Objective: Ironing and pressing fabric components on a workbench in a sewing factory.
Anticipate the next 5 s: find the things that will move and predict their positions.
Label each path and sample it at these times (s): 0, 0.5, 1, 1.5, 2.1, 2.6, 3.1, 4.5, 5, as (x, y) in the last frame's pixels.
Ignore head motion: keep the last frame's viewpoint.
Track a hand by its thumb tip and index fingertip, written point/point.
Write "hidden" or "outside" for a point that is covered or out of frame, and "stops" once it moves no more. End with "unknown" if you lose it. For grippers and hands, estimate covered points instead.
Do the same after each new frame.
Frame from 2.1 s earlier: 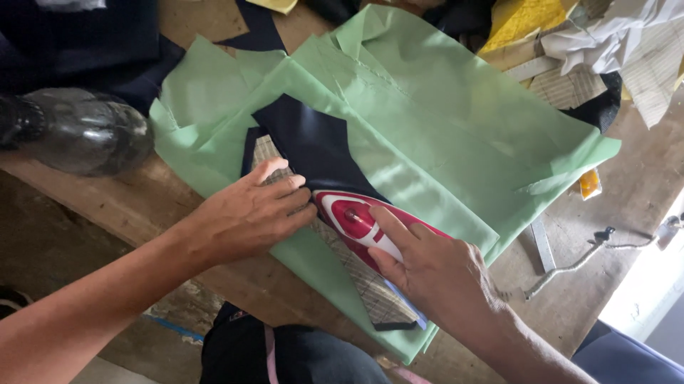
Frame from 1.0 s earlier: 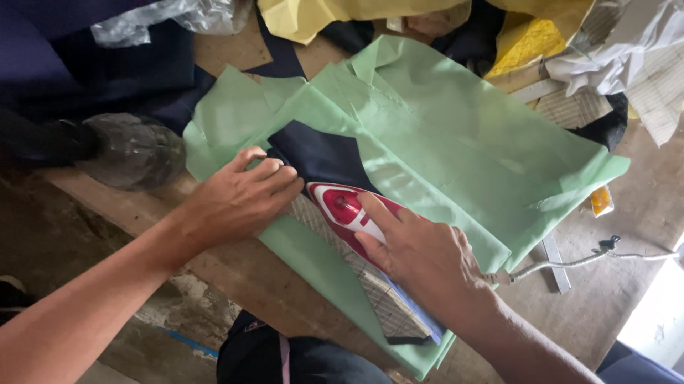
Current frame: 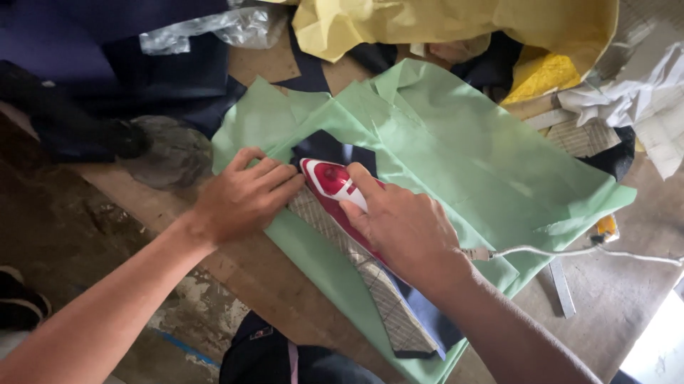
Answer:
red and white iron: (355, 208) (347, 205) (347, 203) (343, 198) (364, 209) (404, 256) (380, 232) (491, 293) (491, 302)
navy fabric collar piece with patterned interfacing: (337, 233) (342, 239) (345, 237) (347, 238) (347, 238) (357, 245) (354, 243) (367, 229) (367, 229)
left hand: (294, 180)/(303, 178) (288, 175)/(287, 185) (291, 178)/(292, 181) (261, 219)/(260, 203) (245, 255)/(245, 239) (332, 209)/(343, 204) (327, 217)/(328, 217) unknown
right hand: (342, 200)/(357, 182) (335, 192)/(350, 163) (335, 188)/(348, 162) (332, 183)/(347, 162) (353, 191)/(367, 167) (401, 254)/(408, 221) (375, 233)/(377, 200) (516, 287)/(514, 259) (513, 295)/(512, 285)

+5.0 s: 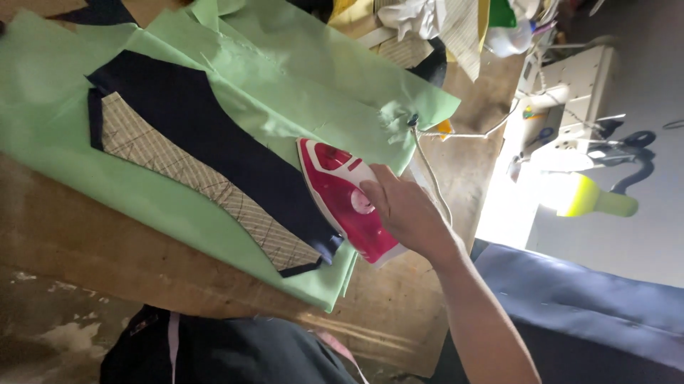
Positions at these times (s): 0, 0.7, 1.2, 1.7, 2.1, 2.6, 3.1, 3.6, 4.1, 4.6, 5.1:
red and white iron: (353, 198) (353, 141) (335, 134) (344, 126) (348, 130) stops
clear spray bottle with black trigger: hidden (109, 190) (318, 215) (294, 211) (335, 221) (382, 312) (375, 305) (333, 258) (274, 206) (100, 173) hidden
navy fabric collar piece with patterned interfacing: (218, 169) (218, 169) (218, 169) (218, 169) (218, 169) (218, 169) (219, 157) (206, 146) (179, 134) (112, 90) (112, 90)
right hand: (360, 178)/(368, 180) (364, 106)/(376, 131) (414, 157)/(418, 111) (351, 98)/(363, 115) (345, 202)/(376, 140) (354, 286)/(342, 269) (325, 274)/(328, 275) (271, 222)/(291, 225) (194, 157)/(224, 164) (60, 164)/(60, 1) (333, 92)/(339, 83)

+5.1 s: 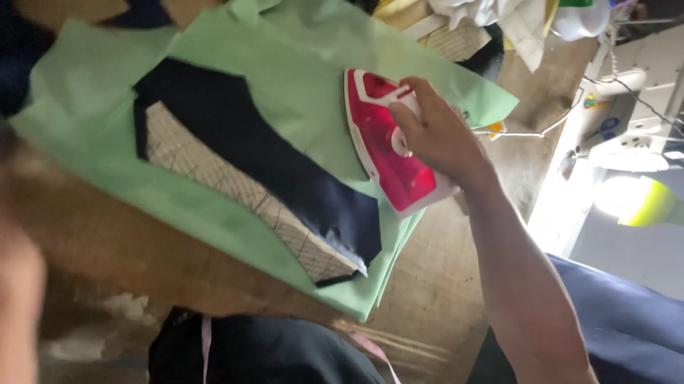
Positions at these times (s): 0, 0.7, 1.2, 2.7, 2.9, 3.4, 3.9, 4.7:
red and white iron: (399, 142) (391, 255) (360, 239) (298, 192) (282, 185) (247, 159) (310, 203) (309, 204)
navy fabric collar piece with patterned interfacing: (256, 174) (261, 175) (261, 172) (221, 154) (217, 162) (212, 165) (231, 161) (235, 164)
left hand: (25, 168)/(36, 188) (289, 228)/(296, 238) (295, 238)/(299, 238) (240, 193)/(246, 193) (237, 192)/(242, 193) (234, 193)/(240, 194) (238, 190)/(244, 190) (239, 198)/(248, 191)
right hand: (394, 102)/(396, 87) (390, 265)/(383, 226) (347, 257)/(347, 216) (277, 201)/(280, 164) (266, 189)/(274, 156) (227, 154)/(243, 136) (300, 212)/(303, 180) (298, 213)/(301, 189)

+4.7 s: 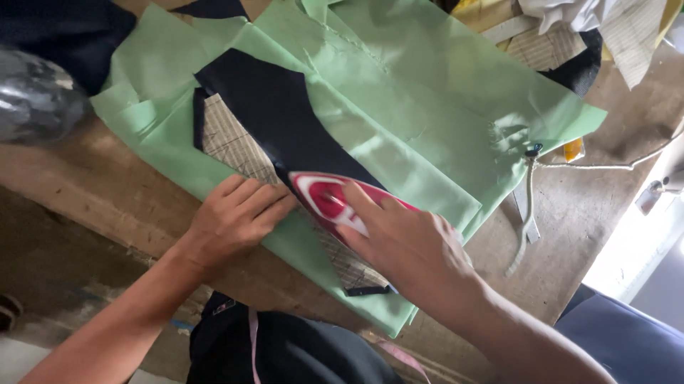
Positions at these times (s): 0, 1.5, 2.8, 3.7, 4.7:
red and white iron: (353, 214) (444, 305) (310, 168) (250, 124) (244, 123)
navy fabric collar piece with patterned interfacing: (286, 167) (315, 183) (277, 181) (257, 170) (285, 175)
left hand: (286, 203)/(295, 196) (304, 232)/(332, 210) (222, 136)/(239, 130) (194, 118)/(202, 123) (146, 175)/(149, 165)
right hand: (343, 226)/(349, 200) (425, 320)/(430, 276) (290, 173)/(308, 153) (229, 116)/(256, 102) (221, 101)/(242, 86)

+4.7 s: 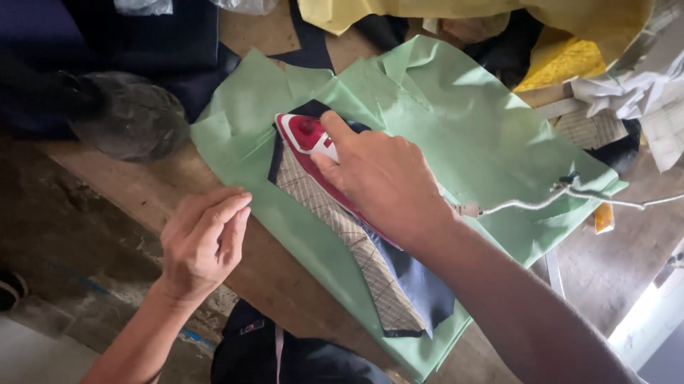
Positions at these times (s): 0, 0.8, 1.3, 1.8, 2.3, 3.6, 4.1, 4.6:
red and white iron: (333, 171) (366, 203) (408, 251) (462, 301) (509, 325) (378, 274) (340, 233) (491, 308)
left hand: (244, 208)/(247, 198) (260, 214)/(262, 198) (283, 213)/(287, 193) (351, 281)/(371, 237) (363, 289)/(374, 228) (303, 213)/(314, 185) (289, 218)/(296, 199) (333, 226)/(338, 213)
right hand: (320, 151)/(335, 138) (352, 194)/(369, 182) (395, 250)/(407, 226) (448, 298)/(443, 264) (513, 324)/(517, 281) (365, 250)/(374, 211) (324, 203)/(335, 167) (481, 275)/(487, 242)

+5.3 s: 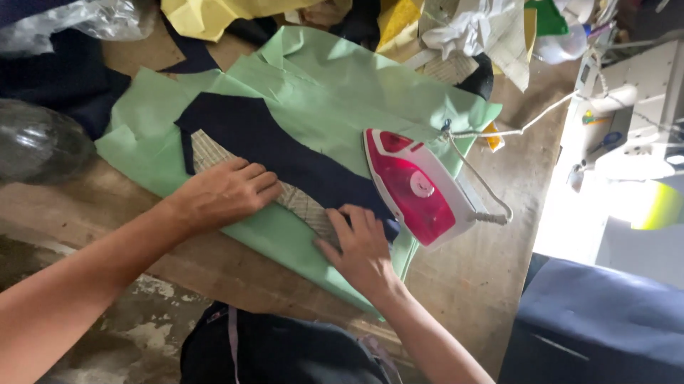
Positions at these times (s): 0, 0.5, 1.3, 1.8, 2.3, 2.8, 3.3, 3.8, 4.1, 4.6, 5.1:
navy fabric collar piece with patterned interfacing: (286, 173) (296, 188) (299, 225) (256, 241) (285, 244) (276, 230) (266, 200) (278, 211) (269, 196) (249, 160) (244, 146)
left hand: (268, 190)/(268, 191) (288, 185)/(274, 189) (295, 235)/(279, 206) (301, 230)/(259, 230) (321, 230)/(297, 243) (298, 212)/(280, 217) (281, 183)/(269, 185) (310, 206)/(301, 215) (300, 201)/(299, 196) (299, 237)/(316, 196) (319, 215)/(320, 188)
right hand: (322, 243)/(329, 211) (347, 208)/(336, 200) (360, 224)/(339, 212) (327, 246)/(321, 249) (336, 238)/(331, 245) (332, 228)/(330, 234) (326, 212)/(323, 222) (338, 214)/(333, 223) (336, 214)/(336, 221) (325, 205)/(330, 211) (336, 237)/(331, 209)

